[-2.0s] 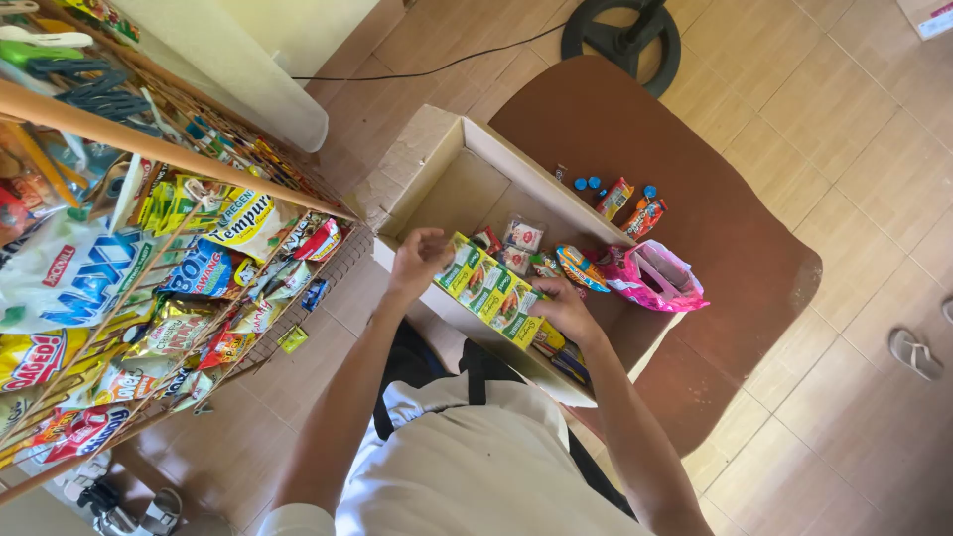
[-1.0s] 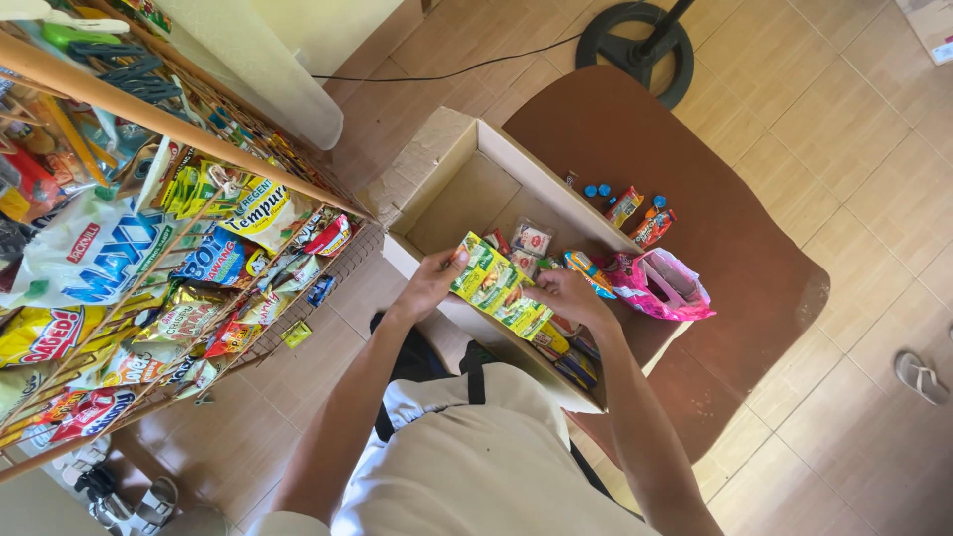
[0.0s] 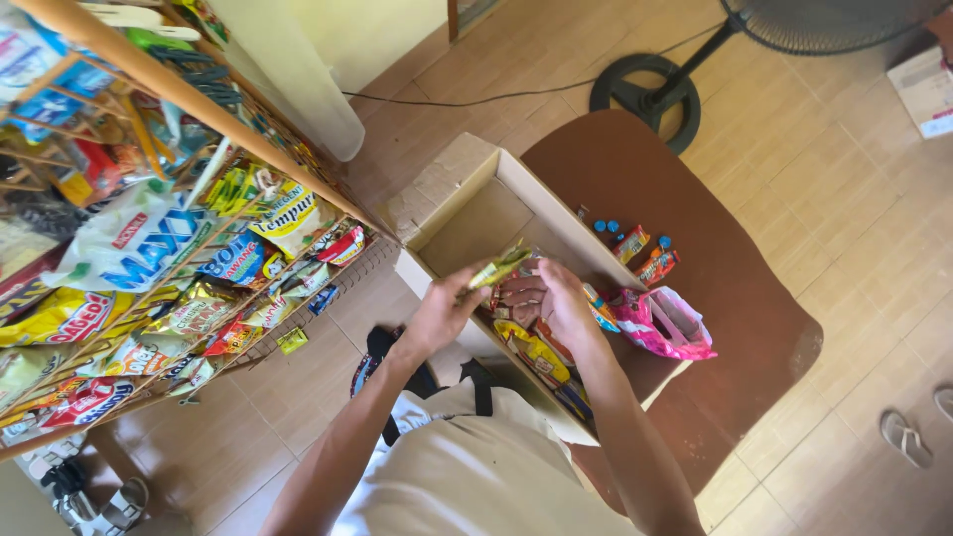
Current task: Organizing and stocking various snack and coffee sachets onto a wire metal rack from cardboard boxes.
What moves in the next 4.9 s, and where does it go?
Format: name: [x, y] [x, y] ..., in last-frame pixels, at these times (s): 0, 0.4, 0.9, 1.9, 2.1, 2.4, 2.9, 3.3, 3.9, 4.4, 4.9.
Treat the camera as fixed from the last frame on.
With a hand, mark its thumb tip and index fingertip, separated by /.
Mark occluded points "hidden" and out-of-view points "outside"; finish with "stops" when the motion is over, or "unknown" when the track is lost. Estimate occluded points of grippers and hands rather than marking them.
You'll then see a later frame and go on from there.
green and yellow seasoning sachet strip: [502, 268] [417, 279] [174, 231] outside outside outside outside stops
yellow and blue Birch Tree sachet strip: [573, 399] [573, 399] [573, 399] [573, 399] [573, 399] [573, 399] [573, 399] [573, 399] [568, 335] [554, 309] [552, 284]
left hand: [488, 292]/[492, 261] [395, 339]/[396, 301] [83, 287]/[22, 225] outside outside outside outside [392, 217]/[402, 189] [515, 279]/[521, 270] [520, 277]/[524, 272] [532, 267]/[530, 285]
right hand: [544, 264]/[524, 265] [436, 256]/[427, 232] [143, 198]/[123, 106] outside outside outside outside [528, 243]/[507, 222] [587, 333]/[580, 323] [567, 302]/[566, 281] [566, 263]/[558, 255]

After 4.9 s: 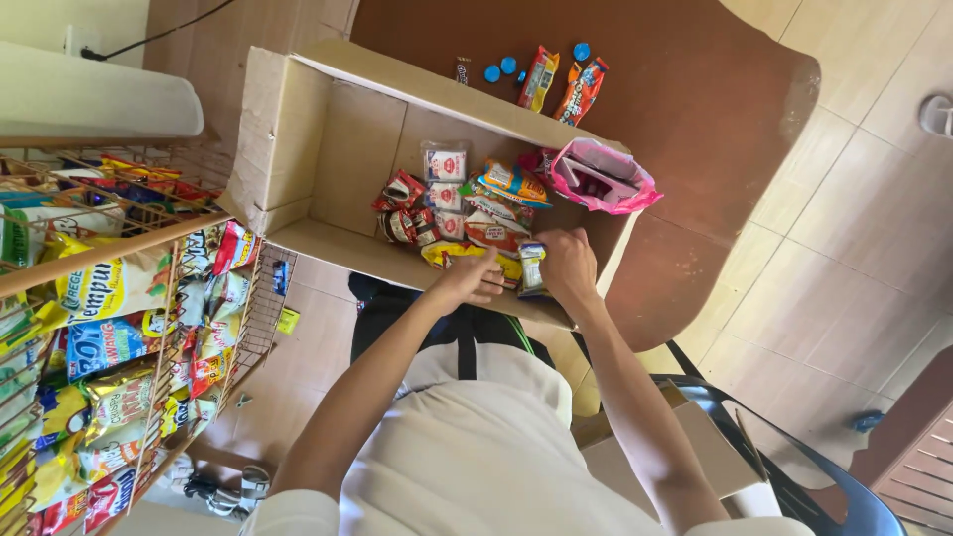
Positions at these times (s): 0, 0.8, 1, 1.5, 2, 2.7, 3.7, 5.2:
yellow and blue Birch Tree sachet strip: [532, 268] [393, 354] [386, 410] [446, 523] [419, 505] outside hidden hidden
left hand: [497, 253]/[500, 271] [418, 303]/[411, 255] [423, 354]/[414, 319] [432, 525]/[448, 436] [426, 474]/[327, 399] outside/[228, 513] unknown
right hand: [548, 254]/[535, 240] [450, 409]/[427, 408] [462, 395]/[465, 373] [498, 338]/[495, 309] [503, 303]/[493, 281] [289, 471]/[276, 417] unknown

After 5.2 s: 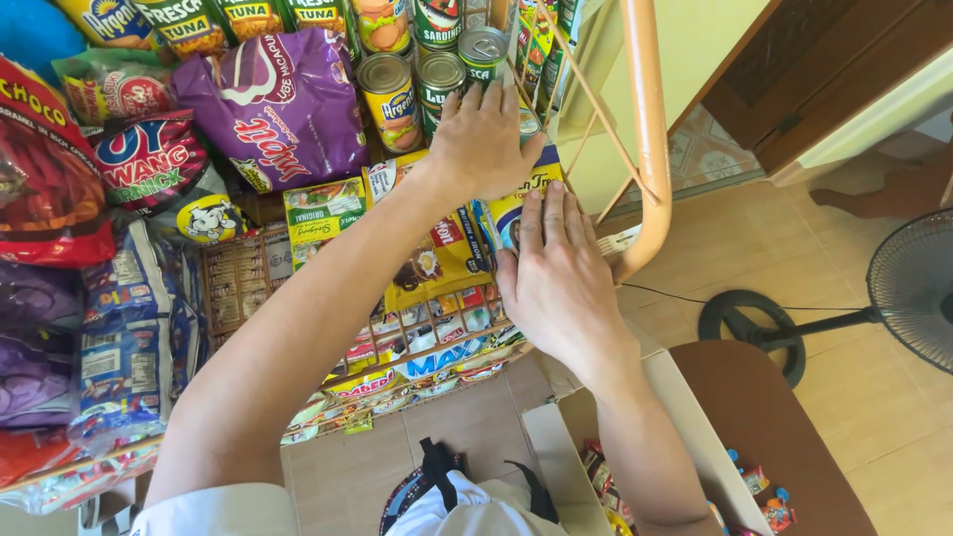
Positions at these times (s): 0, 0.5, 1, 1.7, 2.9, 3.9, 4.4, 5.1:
yellow and blue Birch Tree sachet strip: [521, 186] [513, 186] [491, 359] stops
blue and orange Oishi chips bag: hidden hidden outside outside [669, 498] [654, 493] outside outside
left hand: [543, 137]/[508, 73] [537, 134]/[499, 58] [629, 413]/[668, 368] outside/[660, 527] outside/[635, 529] [610, 493]/[602, 473] outside/[512, 534] outside
right hand: [505, 254]/[540, 195] [500, 247]/[551, 181] [644, 464]/[672, 420] outside [669, 530]/[664, 508] outside/[705, 523] outside/[700, 526] outside

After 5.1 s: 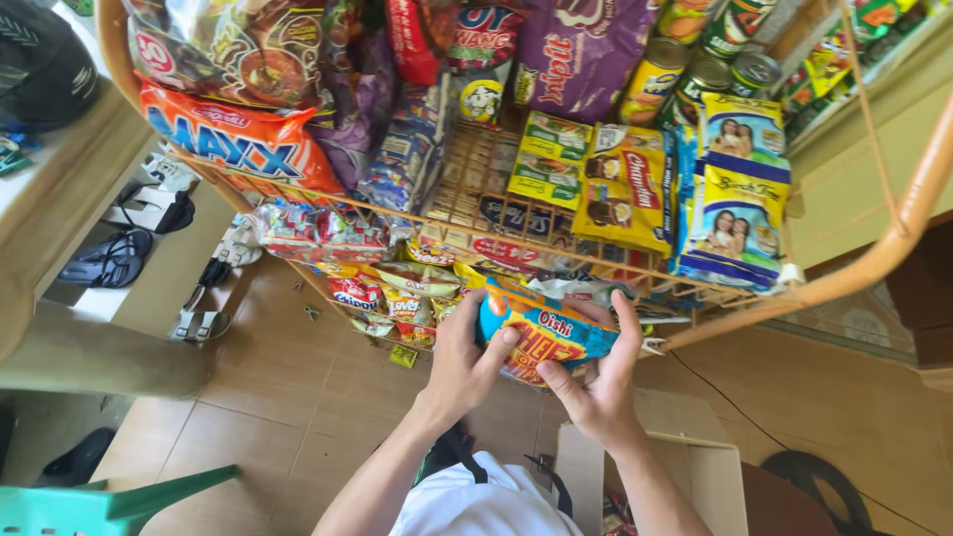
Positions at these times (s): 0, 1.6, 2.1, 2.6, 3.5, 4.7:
blue and orange Oishi chips bag: [543, 333] outside outside outside hidden hidden
right hand: [543, 366]/[614, 293] outside outside outside [338, 471]/[333, 450] outside

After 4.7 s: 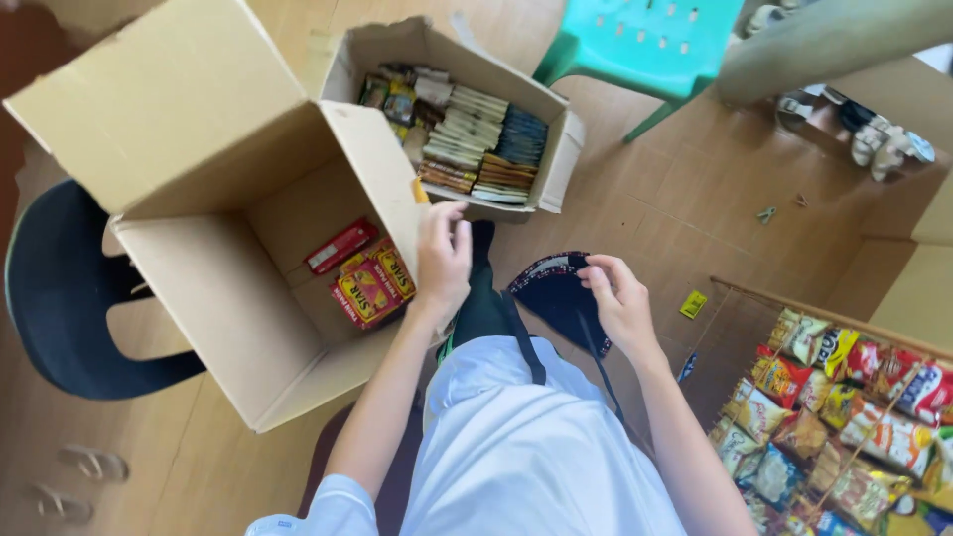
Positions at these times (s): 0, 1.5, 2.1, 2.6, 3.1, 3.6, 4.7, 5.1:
pink, red and yellow Star sachet strip: [374, 283] [347, 256] [292, 285] [498, 98] [802, 24] [930, 221] [929, 521] outside
left hand: [462, 229]/[460, 212] [346, 269]/[342, 276] [257, 307]/[270, 301] [374, 161]/[381, 42] [638, 206]/[648, 136] [704, 218]/[713, 210] [929, 495]/[917, 473] [901, 463]/[873, 467]
right hand: [591, 275]/[586, 264] [343, 283]/[340, 273] [391, 267]/[358, 208] [537, 158]/[517, 139] outside outside outside outside

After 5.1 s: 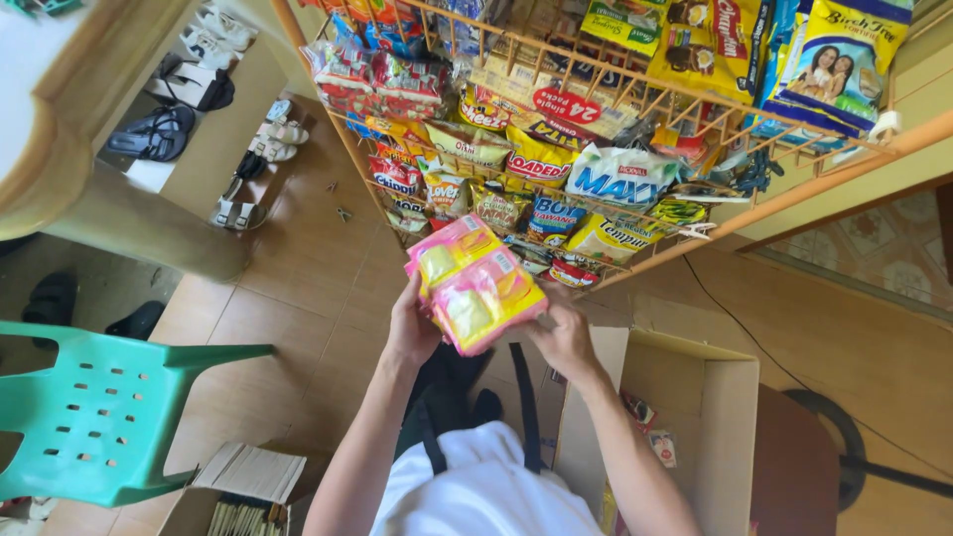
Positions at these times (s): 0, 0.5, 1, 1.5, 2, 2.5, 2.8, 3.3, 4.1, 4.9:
pink, red and yellow Star sachet strip: [476, 283] [515, 265] [514, 283] [481, 264] [461, 267] [451, 269] [467, 274] [491, 265] [317, 247] [351, 271]
left hand: [418, 274]/[444, 265] [461, 276]/[460, 265] [446, 254]/[455, 259] [461, 252]/[472, 244] [473, 280]/[482, 264] [453, 270]/[428, 234] [447, 262]/[457, 255] [471, 261]/[467, 256] [292, 191]/[305, 201] [286, 199]/[292, 205]
right hand: [510, 324]/[516, 295] [572, 224]/[566, 229] [551, 215]/[536, 223] [504, 270]/[504, 258] [504, 261]/[498, 253] [472, 257]/[474, 251] [479, 255]/[479, 248] [516, 237]/[516, 234] [430, 358]/[431, 276] [503, 306]/[478, 289]

